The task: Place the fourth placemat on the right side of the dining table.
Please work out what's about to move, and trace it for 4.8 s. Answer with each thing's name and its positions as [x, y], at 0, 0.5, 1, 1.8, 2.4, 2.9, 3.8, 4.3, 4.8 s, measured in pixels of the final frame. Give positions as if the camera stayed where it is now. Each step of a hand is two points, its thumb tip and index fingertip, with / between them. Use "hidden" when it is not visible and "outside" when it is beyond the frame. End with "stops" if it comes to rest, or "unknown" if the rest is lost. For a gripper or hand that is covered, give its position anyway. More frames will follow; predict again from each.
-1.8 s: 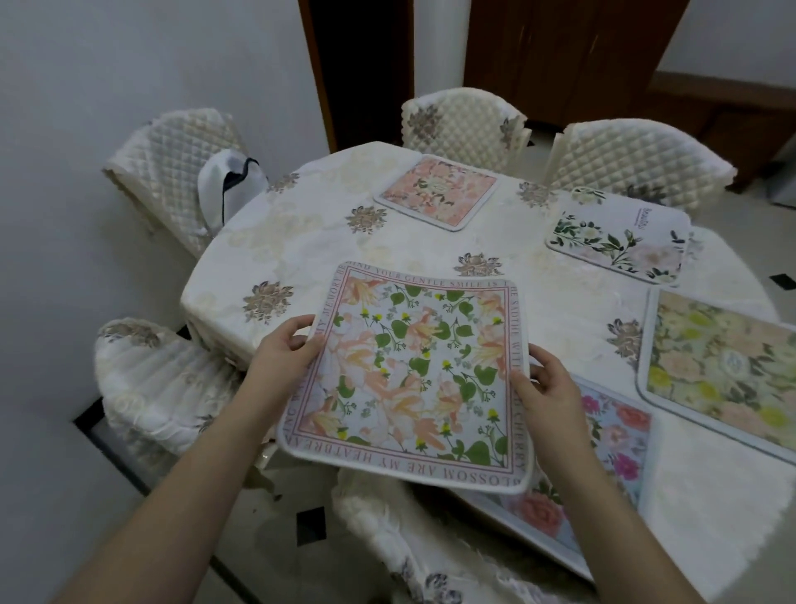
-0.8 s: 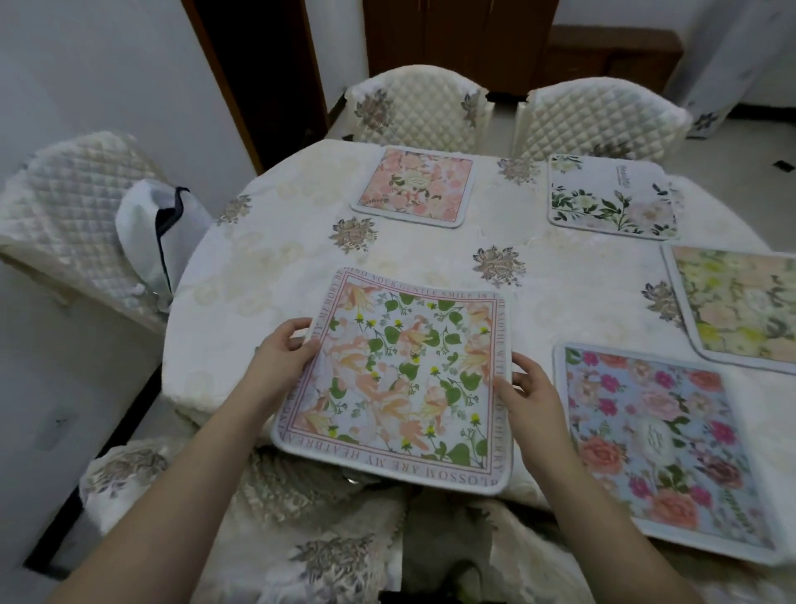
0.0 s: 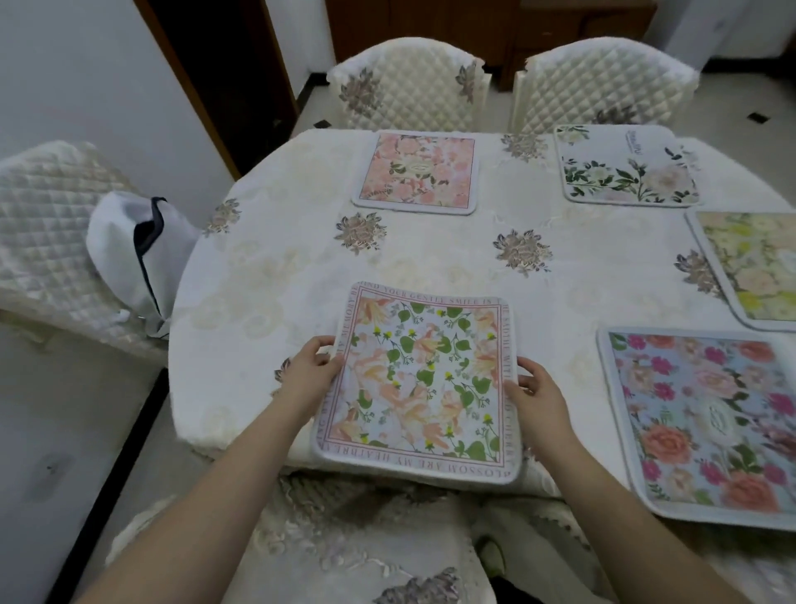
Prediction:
pink-bordered placemat with peach flowers and green leaves: [423, 377] [405, 378] stops
left hand: [343, 350]/[339, 341] [333, 358]/[331, 352] [329, 346]/[324, 331] [385, 334]/[380, 301] [387, 366]/[383, 342] [344, 383]/[336, 350] [348, 421]/[349, 386] [345, 421]/[332, 385] [400, 442]/[394, 399]
right hand: [506, 377]/[510, 358] [487, 383]/[493, 367] [496, 367]/[504, 351] [443, 329]/[464, 305] [403, 350]/[411, 330] [473, 376]/[488, 352] [450, 423]/[463, 392] [465, 427]/[487, 394] [478, 461]/[500, 428]

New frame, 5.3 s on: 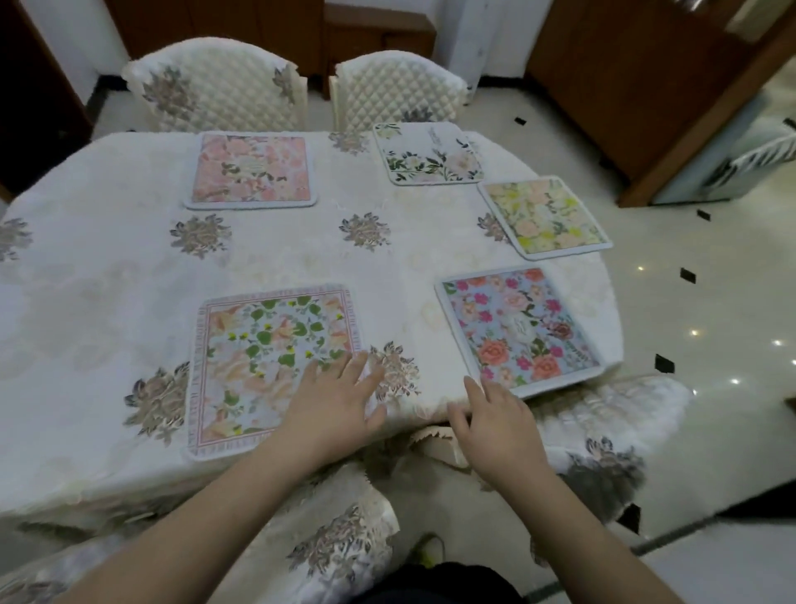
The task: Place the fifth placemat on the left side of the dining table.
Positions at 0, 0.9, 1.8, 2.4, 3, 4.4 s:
left hand: [388, 397]/[385, 358] [662, 365]/[603, 336] [765, 332]/[724, 314] outside outside/[784, 227] [696, 139]/[647, 138]
right hand: [452, 399]/[467, 371] [656, 369]/[649, 348] [783, 357]/[765, 338] outside outside [702, 143]/[671, 138]

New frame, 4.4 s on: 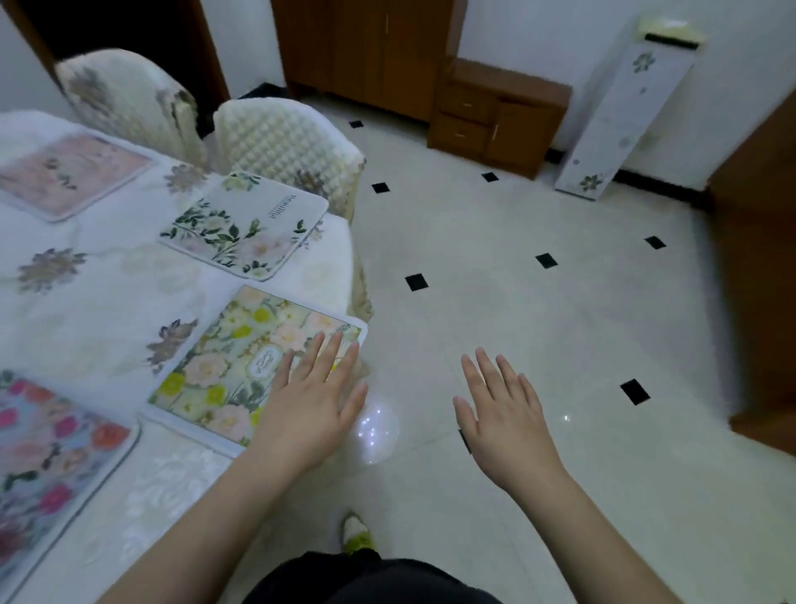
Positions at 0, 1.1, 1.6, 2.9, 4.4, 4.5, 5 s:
green placemat with yellow and pink flowers: [259, 365] [259, 365] [259, 365] [269, 366] [462, 173] [457, 167] [430, 121]
left hand: [364, 383]/[355, 329] [249, 344]/[220, 343] [234, 406]/[202, 403] [211, 424]/[200, 419] [404, 172]/[400, 164] [400, 167]/[396, 159] [376, 119]/[374, 110]
right hand: [466, 398]/[467, 353] [285, 323]/[267, 313] [297, 316]/[279, 303] [308, 308]/[289, 297] [514, 162]/[511, 147] [509, 157]/[506, 142] [480, 109]/[477, 97]

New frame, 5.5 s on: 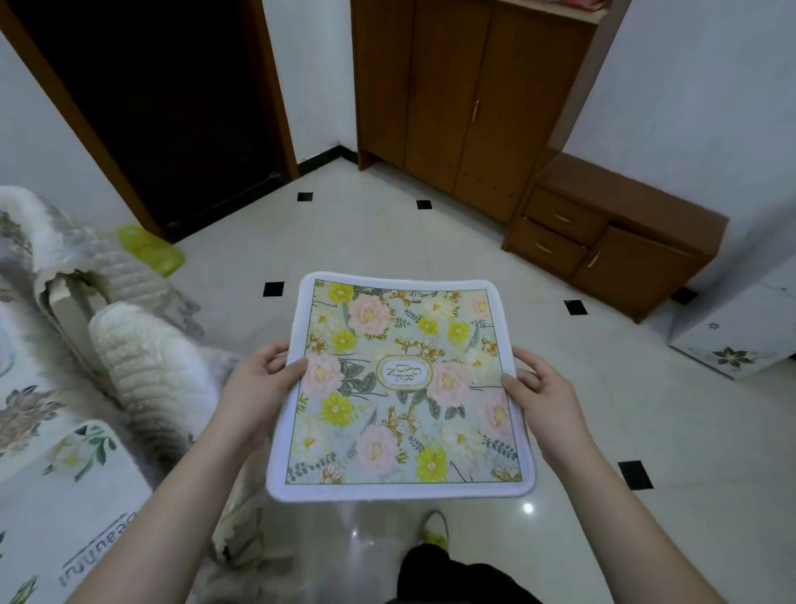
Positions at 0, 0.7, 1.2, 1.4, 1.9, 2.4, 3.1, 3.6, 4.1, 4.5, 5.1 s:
green placemat with yellow and pink flowers: [403, 376] [361, 259] [294, 199] [282, 178] [250, 131] [162, 110] [78, 90] [50, 90] outside outside outside
left hand: [306, 364]/[307, 349] [279, 273]/[274, 264] [220, 212]/[217, 206] [211, 189]/[209, 185] [187, 143]/[179, 140] [96, 124]/[83, 121] [15, 108]/[2, 106] outside outside outside outside
right hand: [506, 379]/[505, 350] [433, 242]/[427, 223] [358, 181]/[355, 166] [342, 160]/[338, 146] [299, 113]/[292, 103] [208, 90]/[198, 77] [123, 70]/[108, 56] [85, 71]/[73, 67] outside outside outside

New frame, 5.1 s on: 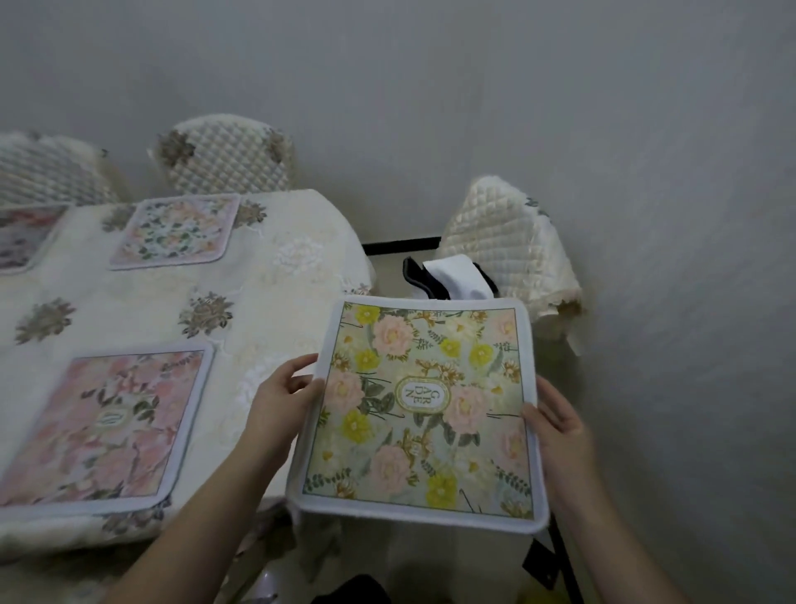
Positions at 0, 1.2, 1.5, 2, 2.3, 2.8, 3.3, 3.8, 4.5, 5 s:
green placemat with yellow and pink flowers: [422, 399] [300, 296] [295, 293] [292, 298] stops
left hand: [321, 377]/[322, 355] [232, 297]/[229, 288] [227, 298]/[224, 288] [228, 302]/[225, 295] [227, 304]/[224, 297] [226, 295]/[222, 293] [284, 306]/[276, 294] [233, 314]/[213, 304] [259, 289]/[241, 277] [214, 298]/[194, 288]
right hand: [521, 407]/[528, 375] [362, 288]/[364, 278] [353, 283]/[354, 277] [354, 289]/[356, 284] [357, 291]/[357, 286] [348, 280]/[347, 279] [293, 302]/[290, 286] [332, 273]/[342, 255] [260, 270]/[249, 263] [306, 246]/[306, 237]

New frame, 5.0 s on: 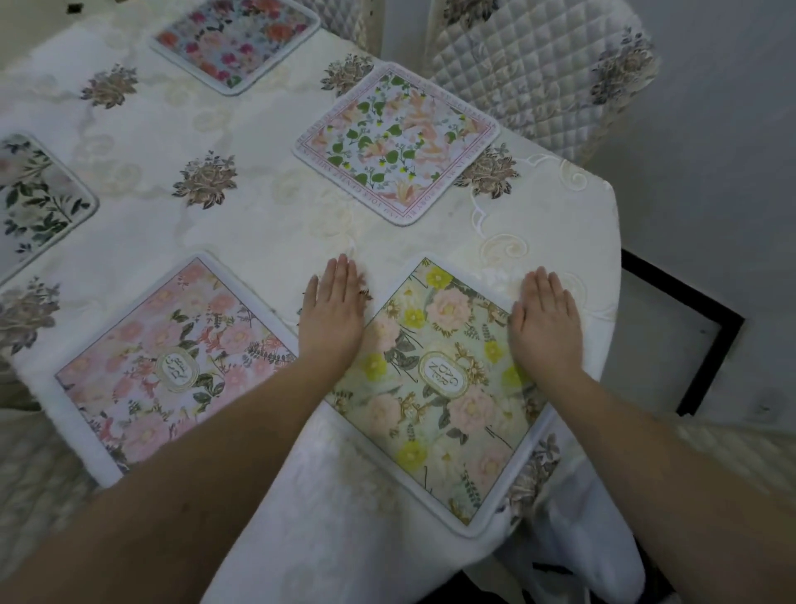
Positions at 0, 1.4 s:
left hand: [356, 295]/[346, 262] [362, 443]/[378, 400]
right hand: [523, 303]/[535, 277] [439, 487]/[459, 445]

